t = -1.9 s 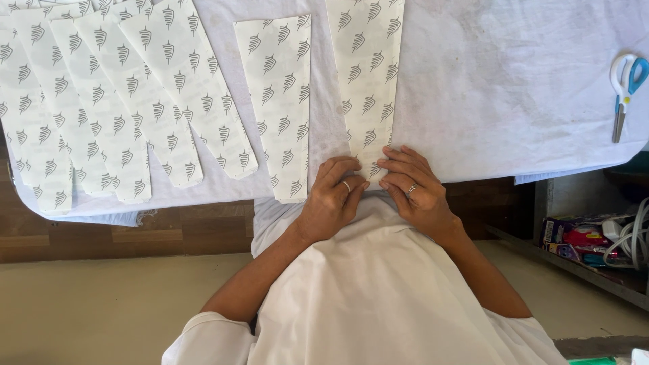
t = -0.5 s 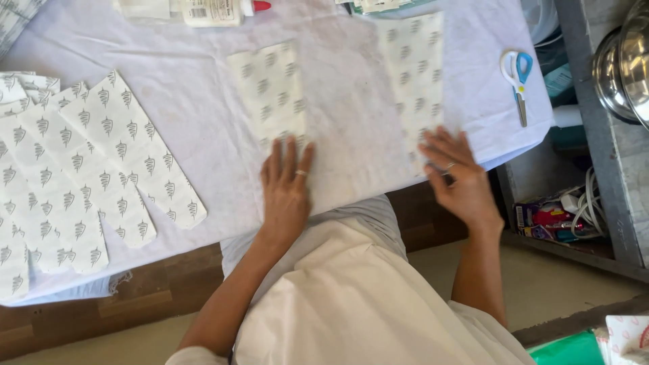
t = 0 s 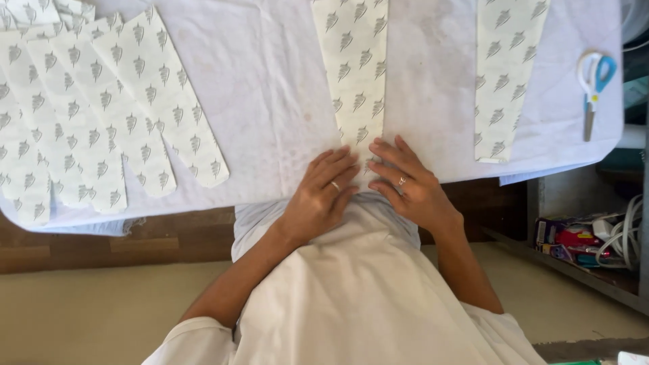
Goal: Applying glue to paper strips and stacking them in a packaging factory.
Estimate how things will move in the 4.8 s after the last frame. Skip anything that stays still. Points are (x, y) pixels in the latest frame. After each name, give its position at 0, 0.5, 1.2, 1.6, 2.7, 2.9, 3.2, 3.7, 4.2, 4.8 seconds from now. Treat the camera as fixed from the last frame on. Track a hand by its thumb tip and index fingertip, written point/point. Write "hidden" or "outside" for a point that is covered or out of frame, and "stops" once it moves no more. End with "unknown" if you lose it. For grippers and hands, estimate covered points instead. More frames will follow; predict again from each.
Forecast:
leaf-print paper strip: (506, 73) (506, 73) (506, 73) (532, 50) (558, 53) (552, 68) stops
leaf-print paper strip: (354, 76) (357, 90) (358, 87) (399, 72) (498, 69) stops
leaf-print paper strip: (165, 96) (165, 96) (165, 96) (165, 96) (165, 96) (150, 91) (263, 91) (337, 90) stops
left hand: (357, 183)/(356, 168) (363, 189)/(359, 181) (359, 179)/(361, 174) (389, 166)/(403, 136) (402, 127)/(407, 104) (200, 121)/(205, 83) (263, 141)/(264, 107) (342, 190)/(336, 180) (337, 188)/(334, 184) (329, 182)/(336, 162)
right hand: (370, 181)/(369, 165) (371, 187)/(372, 181) (378, 178)/(379, 178) (494, 150)/(500, 132) (549, 150)/(551, 138) (536, 148)/(537, 136) (427, 148)/(420, 136) (345, 193)/(346, 174) (344, 189)/(346, 185) (357, 180)/(354, 176)

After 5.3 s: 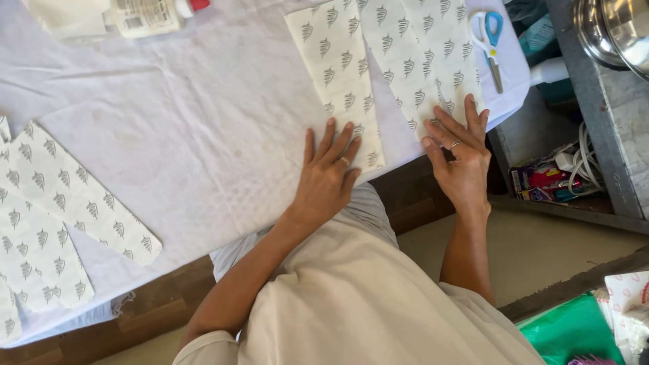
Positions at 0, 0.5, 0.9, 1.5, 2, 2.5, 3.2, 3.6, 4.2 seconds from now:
leaf-print paper strip: (399, 56) (414, 60) (404, 62) stops
leaf-print paper strip: (340, 83) (359, 66) (368, 75) stops
leaf-print paper strip: (79, 191) (79, 191) (69, 197) (256, 126) (255, 127) (258, 131) (315, 91) (326, 93) (326, 93)
leaf-print paper strip: (36, 233) (36, 233) (36, 233) (36, 233) (36, 233) (36, 233) (36, 233) (36, 233) (139, 184)
left hand: (358, 168)/(359, 139) (376, 155)/(374, 128) (98, 212)/(82, 204) (274, 170)/(249, 148) (291, 212)/(285, 206) (282, 206)/(280, 197) (349, 173)/(346, 146) (255, 176)/(241, 155) (124, 213)/(46, 222)
right hand: (426, 135)/(428, 119) (422, 138)/(427, 122) (412, 134)/(410, 127) (291, 214)/(280, 202) (295, 212)/(293, 206) (297, 204)/(298, 204) (384, 154)/(383, 138) (376, 160)/(377, 150) (329, 168)/(325, 161)

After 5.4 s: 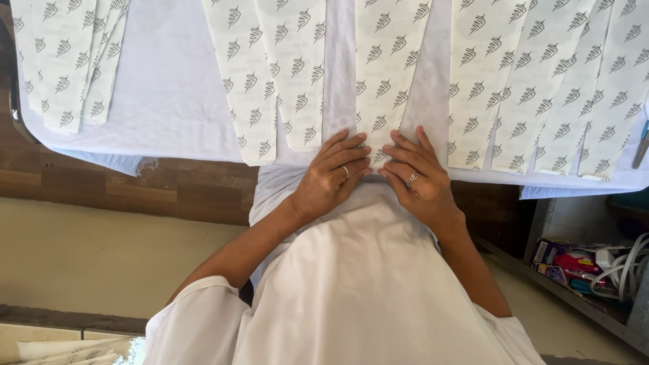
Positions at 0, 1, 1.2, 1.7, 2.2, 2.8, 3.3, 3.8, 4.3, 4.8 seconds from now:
leaf-print paper strip: (387, 71) (435, 66) (437, 64) (442, 72) stops
leaf-print paper strip: (299, 61) (299, 61) (299, 61) (296, 40) (407, 51) (393, 68) (394, 72) (399, 66) stops
leaf-print paper strip: (243, 76) (243, 76) (243, 76) (243, 76) (243, 76) (243, 76) (243, 76) (243, 76) (355, 56) (357, 65)
left hand: (372, 168)/(370, 162) (416, 158)/(432, 137) (424, 159)/(440, 138) (321, 119)/(337, 89) (407, 137)/(427, 106) (382, 169)/(381, 157) (384, 160)/(381, 154) (302, 138)/(315, 125) (357, 128)/(366, 102) (345, 166)/(341, 151)
right hand: (378, 169)/(384, 167) (469, 163)/(473, 146) (465, 164)/(471, 148) (429, 164)/(431, 148) (428, 163)/(431, 143) (388, 171)/(392, 159) (389, 158)/(396, 159) (394, 161)/(391, 155) (397, 165)/(386, 149) (351, 165)/(354, 153)

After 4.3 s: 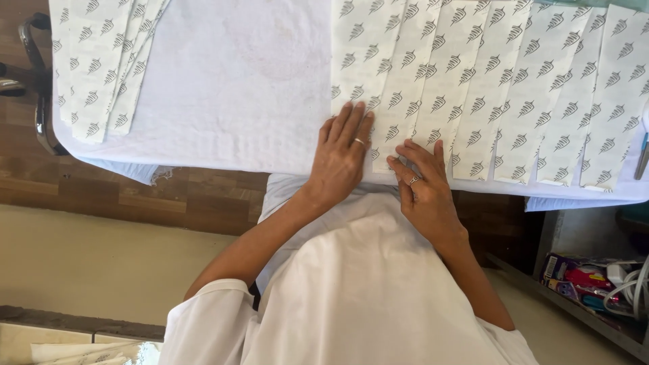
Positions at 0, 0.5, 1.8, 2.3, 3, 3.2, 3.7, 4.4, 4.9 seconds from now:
leaf-print paper strip: (93, 63) (93, 63) (88, 64) (284, 61) (309, 78) (306, 79) (306, 79) (301, 76) (301, 76)
leaf-print paper strip: hidden hidden hidden (82, 81) (82, 81) (82, 81) (82, 81) (82, 81) (217, 61)
left hand: (362, 138)/(370, 114) (350, 174)/(347, 160) (147, 81)/(119, 62) (293, 124)/(292, 90) (299, 153)/(298, 143) (298, 172)/(296, 163) (296, 162)/(294, 162) (185, 110)/(172, 101) (254, 123)/(233, 91)
right hand: (401, 173)/(389, 158) (356, 173)/(359, 161) (358, 164)/(354, 165) (356, 166)/(356, 160) (333, 168)/(330, 159) (307, 174)/(311, 162) (308, 164)/(315, 163) (314, 164)/(314, 162) (312, 161)/(310, 159)

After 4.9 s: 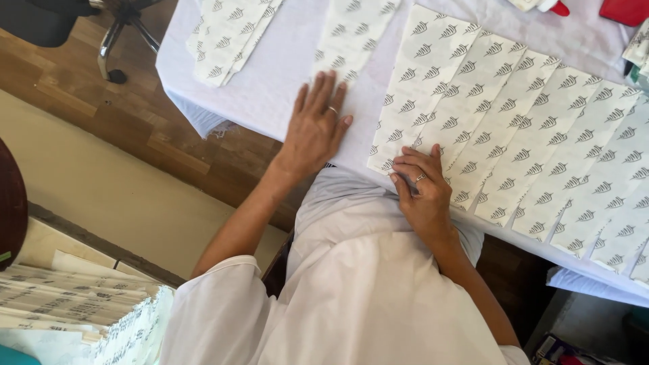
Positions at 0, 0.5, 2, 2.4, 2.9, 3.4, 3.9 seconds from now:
leaf-print paper strip: (350, 51) (384, 68) (377, 72) (370, 74) stops
leaf-print paper strip: (231, 35) (231, 35) (231, 35) (231, 35) (231, 25) (327, 46) (340, 60)
left hand: (350, 116)/(343, 81) (363, 135)/(379, 116) (345, 153)/(340, 153) (340, 148)/(338, 147) (245, 59)/(230, 33) (329, 104)/(320, 85) (325, 122)/(334, 107)
right hand: (394, 170)/(393, 168) (393, 173)/(394, 166) (351, 157)/(356, 159) (354, 158)/(359, 158) (357, 157)/(357, 157) (356, 157)/(355, 154) (356, 157)/(349, 148)

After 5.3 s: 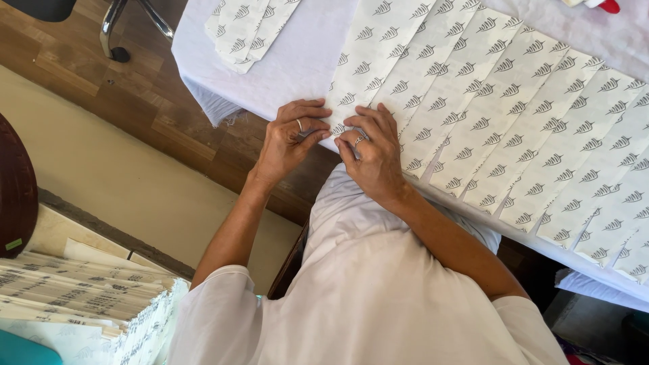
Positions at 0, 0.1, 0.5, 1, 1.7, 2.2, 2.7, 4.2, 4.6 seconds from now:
leaf-print paper strip: (243, 27) (243, 27) (243, 27) (243, 27) outside (326, 21) (329, 45) (320, 41) (320, 35)
left hand: (331, 132)/(330, 128) (331, 129)/(330, 124) (322, 127)/(341, 118) (327, 131)/(347, 123) (247, 26)/(241, 14) (304, 78)/(298, 85) (297, 106)/(305, 92) (293, 111)/(292, 104) (271, 94)/(283, 92)
right hand: (336, 137)/(343, 138) (336, 137)/(345, 139) (352, 141)/(352, 127) (364, 147)/(373, 127) (340, 141)/(336, 131) (340, 141)/(336, 131) (336, 140)/(340, 124) (301, 119)/(308, 120) (306, 120)/(309, 119)

